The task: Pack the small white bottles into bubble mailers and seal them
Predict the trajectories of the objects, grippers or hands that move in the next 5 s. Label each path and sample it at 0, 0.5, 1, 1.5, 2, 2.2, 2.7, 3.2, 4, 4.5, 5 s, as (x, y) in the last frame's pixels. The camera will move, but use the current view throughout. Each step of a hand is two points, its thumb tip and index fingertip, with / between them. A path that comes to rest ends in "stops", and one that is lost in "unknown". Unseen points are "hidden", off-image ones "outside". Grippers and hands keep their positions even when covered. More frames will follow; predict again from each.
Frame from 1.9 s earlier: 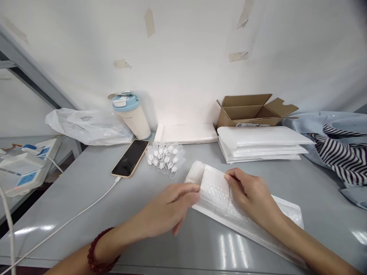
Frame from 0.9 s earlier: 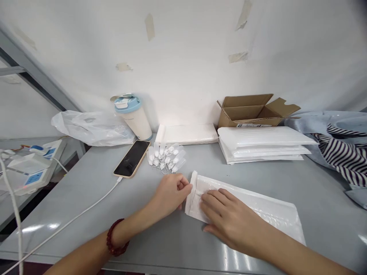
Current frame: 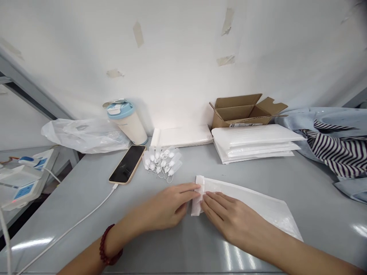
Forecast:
white bubble mailer: (245, 209) (243, 192) (281, 177) stops
white bubble mailer: (181, 136) (181, 136) (181, 136) (181, 136) (181, 136) (186, 134) (175, 123) (195, 168) (236, 200) (234, 186) (235, 186)
left hand: (187, 205)/(206, 198) (207, 178)/(209, 186) (248, 182)/(240, 186) (201, 152)/(199, 157) (183, 142)/(182, 141) (180, 140)/(184, 140) (167, 127)/(172, 127) (167, 161)/(168, 153) (198, 202)/(202, 204) (172, 171)/(170, 177) (167, 170)/(167, 176)
right hand: (213, 211)/(200, 207) (267, 235)/(232, 215) (234, 206)/(239, 220) (227, 199)/(233, 212) (222, 199)/(228, 209) (221, 199)/(228, 210) (224, 189)/(219, 184) (234, 188)/(216, 178) (224, 215)/(203, 180) (229, 190)/(216, 175) (227, 193)/(217, 170)

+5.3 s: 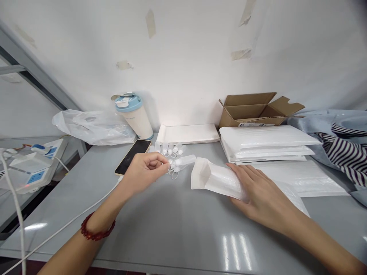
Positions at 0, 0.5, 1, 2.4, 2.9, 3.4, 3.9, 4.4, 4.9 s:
white bubble mailer: (244, 186) (244, 203) (243, 195) (245, 187) (244, 202) (247, 197) (246, 189) (245, 193) (244, 203)
small white bottle: hidden hidden hidden (188, 155) (188, 155) (189, 155) (190, 174) (195, 174) hidden
left hand: (169, 166)/(166, 171) (192, 199)/(187, 211) (174, 159)/(172, 152) (174, 167)/(172, 172) (200, 192)/(194, 209) (181, 159)/(181, 164) (178, 168)/(180, 173) (181, 176)/(182, 183) (198, 195)/(200, 198)
right hand: (234, 192)/(226, 167) (228, 208)/(213, 182) (231, 198)/(220, 174) (234, 193)/(225, 168) (228, 204)/(215, 180) (231, 199)/(219, 176) (234, 193)/(224, 168) (233, 197)/(221, 171) (230, 207)/(215, 181)

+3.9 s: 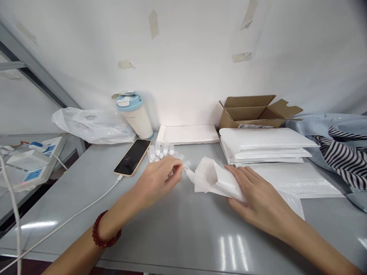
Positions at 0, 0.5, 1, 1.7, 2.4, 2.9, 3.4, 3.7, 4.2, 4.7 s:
white bubble mailer: (245, 189) (244, 194) (242, 203) (243, 203) (232, 202) (260, 207) (296, 193) (300, 181) (294, 180) (288, 180)
left hand: (178, 168)/(180, 173) (181, 176)/(182, 183) (197, 195)/(199, 198) (200, 206)/(213, 215) (192, 183)/(181, 196) (194, 196)/(210, 187) (234, 185)/(228, 197) (255, 181)/(253, 191) (256, 182)/(251, 191) (224, 171)/(219, 177)
right hand: (233, 193)/(224, 169) (232, 197)/(221, 172) (229, 208)/(214, 181) (225, 206)/(213, 181) (230, 210)/(210, 185) (236, 203)/(217, 188) (286, 170)/(289, 161) (313, 150)/(310, 150) (297, 163)/(305, 180) (286, 166)/(295, 178)

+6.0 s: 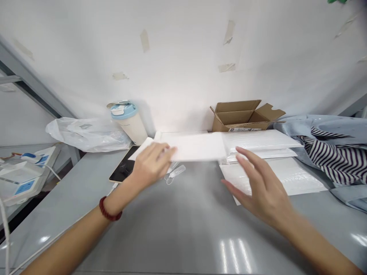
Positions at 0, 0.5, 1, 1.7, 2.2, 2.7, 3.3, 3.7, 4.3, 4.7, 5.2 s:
white bubble mailer: (183, 147) (199, 172) (217, 207) (230, 197) (223, 205) (220, 210) (219, 210) (221, 209) (219, 211) (219, 217) (220, 212)
small white bottle: hidden hidden hidden hidden (169, 155) (174, 186) hidden hidden hidden hidden hidden
small white bottle: (177, 171) (177, 171) (177, 171) (177, 171) (177, 171) (177, 171) (178, 170) (179, 174) (183, 193) hidden hidden
left hand: (168, 156)/(178, 150) (151, 156)/(154, 149) (180, 201)/(187, 199) (165, 165)/(163, 166) (163, 162)/(163, 170) (162, 187)/(158, 194) (167, 177)/(168, 180) (166, 178)/(167, 182) (173, 191)/(175, 196) (182, 193)/(183, 200) (163, 159)/(162, 161)
right hand: (232, 179)/(230, 162) (243, 195)/(222, 184) (229, 223)/(206, 185) (228, 203)/(213, 181) (223, 210)/(209, 186) (220, 216)/(207, 189) (218, 218)/(204, 190) (219, 216)/(207, 189) (219, 221)/(203, 193) (218, 222)/(200, 195) (219, 219)/(203, 193)

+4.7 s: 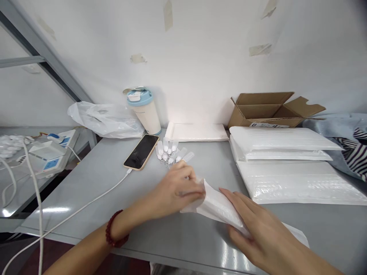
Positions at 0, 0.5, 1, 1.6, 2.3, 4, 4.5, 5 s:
white bubble mailer: (238, 215) (242, 211) (242, 206) (235, 205) (241, 207) (254, 222) (296, 208) (330, 182)
left hand: (197, 186)/(198, 194) (176, 150)/(175, 152) (174, 165)/(175, 169) (181, 182)/(186, 187) (198, 192)/(206, 192) (186, 203)/(204, 205) (219, 184)/(214, 176) (261, 175)/(254, 182)
right hand: (235, 220)/(217, 191) (236, 217)/(220, 188) (237, 211)/(223, 183) (234, 214)/(219, 185) (237, 213)/(225, 182) (235, 230)/(209, 200) (322, 214)/(302, 186) (340, 154)/(339, 154)

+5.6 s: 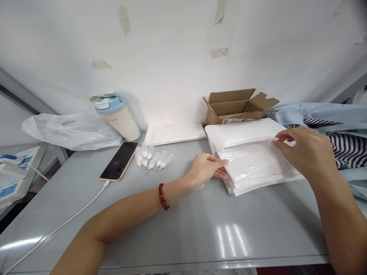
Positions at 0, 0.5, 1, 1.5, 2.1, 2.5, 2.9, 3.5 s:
white bubble mailer: (175, 134) (175, 134) (176, 133) (166, 143) (178, 164) (181, 189) (175, 220) (215, 206)
left hand: (228, 159)/(225, 164) (174, 140)/(171, 139) (170, 136)/(174, 137) (150, 146)/(162, 146) (145, 152)/(148, 146) (147, 189)/(149, 186) (134, 213)/(136, 209) (161, 166)/(161, 168)
right hand: (277, 138)/(278, 140) (260, 141)/(262, 141) (255, 145)/(255, 145) (247, 150)/(246, 148) (204, 179)/(197, 172) (191, 219)/(180, 179) (194, 249)/(166, 207) (201, 199)/(191, 177)

